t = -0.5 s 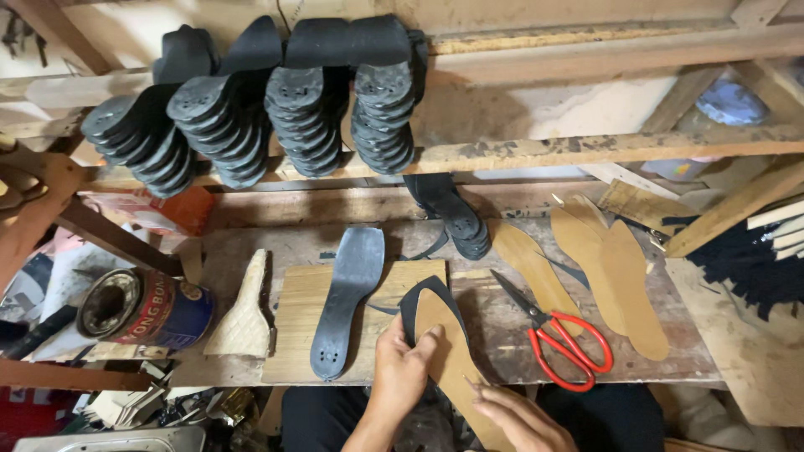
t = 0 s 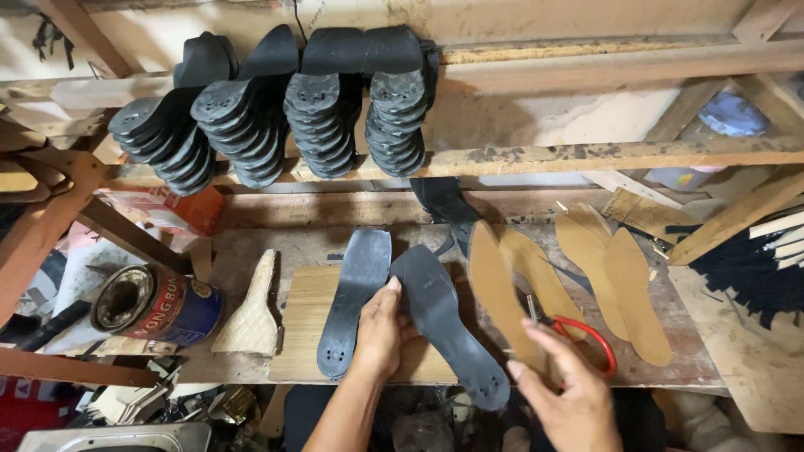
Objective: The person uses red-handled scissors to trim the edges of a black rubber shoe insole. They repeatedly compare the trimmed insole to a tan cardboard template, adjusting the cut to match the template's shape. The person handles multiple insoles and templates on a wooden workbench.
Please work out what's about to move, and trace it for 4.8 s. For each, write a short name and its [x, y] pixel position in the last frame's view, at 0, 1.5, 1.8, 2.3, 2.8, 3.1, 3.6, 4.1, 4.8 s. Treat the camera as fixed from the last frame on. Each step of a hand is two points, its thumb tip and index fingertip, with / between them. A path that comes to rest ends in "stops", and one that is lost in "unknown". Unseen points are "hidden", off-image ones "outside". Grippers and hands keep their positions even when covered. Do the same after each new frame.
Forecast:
tan cardboard insole template: [505, 305] [443, 338] [448, 349] [441, 346] [443, 356] [443, 361] stops
black rubber insole: [446, 324] [456, 303] stops
black rubber insole: hidden [419, 325] [448, 325] [441, 326] [442, 336] [443, 341] stops
thin metal pen: [534, 314] hidden [488, 358] [533, 407] [536, 412] [538, 417] [541, 420] [537, 422] [536, 429]
left hand: [394, 282]/[415, 282] [395, 323]/[449, 314] [435, 330]/[434, 318] [426, 327]/[425, 314] [425, 334]/[426, 325] [425, 338]/[424, 329] [419, 332]/[428, 330] stops
right hand: [514, 368]/[530, 325] [463, 400]/[470, 363] [479, 411]/[486, 370] [503, 404]/[502, 381] [511, 411]/[507, 386] [514, 418]/[506, 391] [514, 420]/[507, 393] [509, 426]/[504, 395] [506, 432]/[503, 401]

